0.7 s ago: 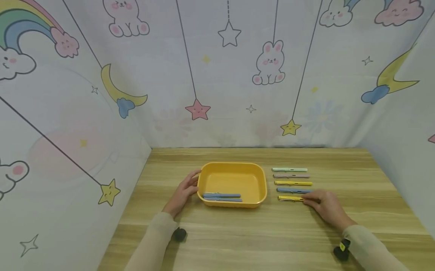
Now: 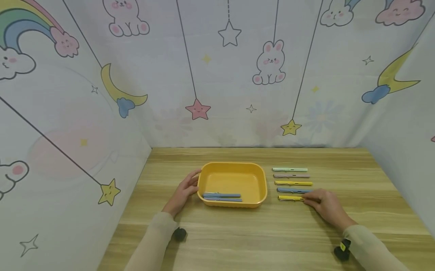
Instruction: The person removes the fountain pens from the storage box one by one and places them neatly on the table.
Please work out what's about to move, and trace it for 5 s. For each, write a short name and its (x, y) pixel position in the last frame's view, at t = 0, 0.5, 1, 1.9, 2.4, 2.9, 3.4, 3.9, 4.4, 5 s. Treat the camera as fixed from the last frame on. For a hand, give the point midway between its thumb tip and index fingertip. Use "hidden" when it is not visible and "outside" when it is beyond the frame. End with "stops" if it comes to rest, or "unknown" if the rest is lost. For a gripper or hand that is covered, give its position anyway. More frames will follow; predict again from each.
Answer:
right hand: (297, 198) (298, 198) (298, 197) (283, 179) (266, 175) (249, 174) (233, 181) (225, 188) (223, 191) (223, 193)

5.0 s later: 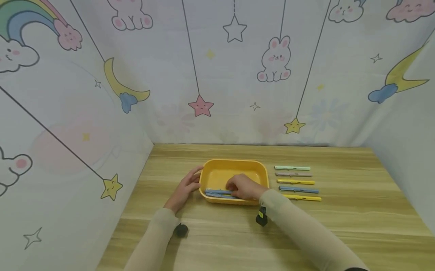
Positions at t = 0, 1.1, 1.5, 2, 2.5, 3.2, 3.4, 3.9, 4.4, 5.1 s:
blue fountain pen: (224, 192) (228, 189) (231, 183) (233, 179) (243, 177) (267, 175) (273, 177) (289, 182) (297, 194) (300, 206)
right hand: (225, 190) (229, 188) (230, 182) (234, 177) (245, 176) (268, 175) (274, 176) (291, 184) (299, 194) (301, 204)

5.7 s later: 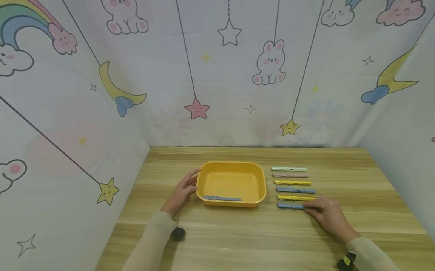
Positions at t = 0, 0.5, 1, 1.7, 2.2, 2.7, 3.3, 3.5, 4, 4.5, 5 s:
blue fountain pen: (222, 198) (222, 198) (222, 198) (222, 198) (222, 198) (222, 198) (222, 198) (222, 198) (222, 198) (224, 195) (227, 188)
right hand: (298, 206) (299, 207) (300, 203) (280, 185) (257, 177) (234, 180) (224, 194) (223, 196) (224, 198) (224, 196) (227, 188)

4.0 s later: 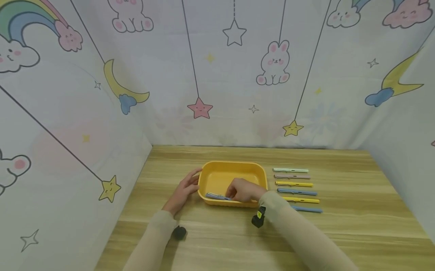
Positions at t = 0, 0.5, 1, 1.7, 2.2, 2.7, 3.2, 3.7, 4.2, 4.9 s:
blue fountain pen: (224, 198) (226, 195) (229, 188) (234, 181) (241, 180) (258, 181) (275, 189) (289, 202) (299, 216) (303, 219)
right hand: (225, 198) (225, 196) (229, 188) (235, 181) (242, 179) (259, 180) (276, 189) (290, 202) (299, 215) (303, 218)

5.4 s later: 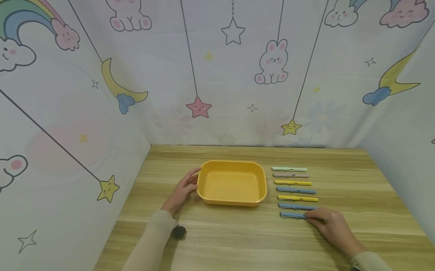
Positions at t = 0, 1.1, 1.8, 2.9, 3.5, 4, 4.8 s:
right hand: (301, 216) (295, 199) (254, 183) (228, 196) (229, 199) (227, 199) (227, 194)

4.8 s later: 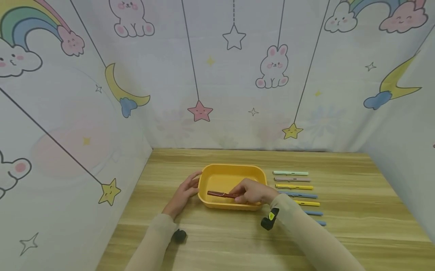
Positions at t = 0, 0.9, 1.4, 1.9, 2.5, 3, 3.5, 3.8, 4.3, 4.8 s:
dark red fountain pen: (226, 195) (229, 188) (238, 183) (250, 187) (271, 194) (283, 203) (295, 217) (298, 225) (301, 229) (304, 231)
right hand: (228, 197) (231, 187) (240, 183) (252, 187) (274, 192) (286, 202) (296, 216) (299, 223) (300, 228) (304, 230)

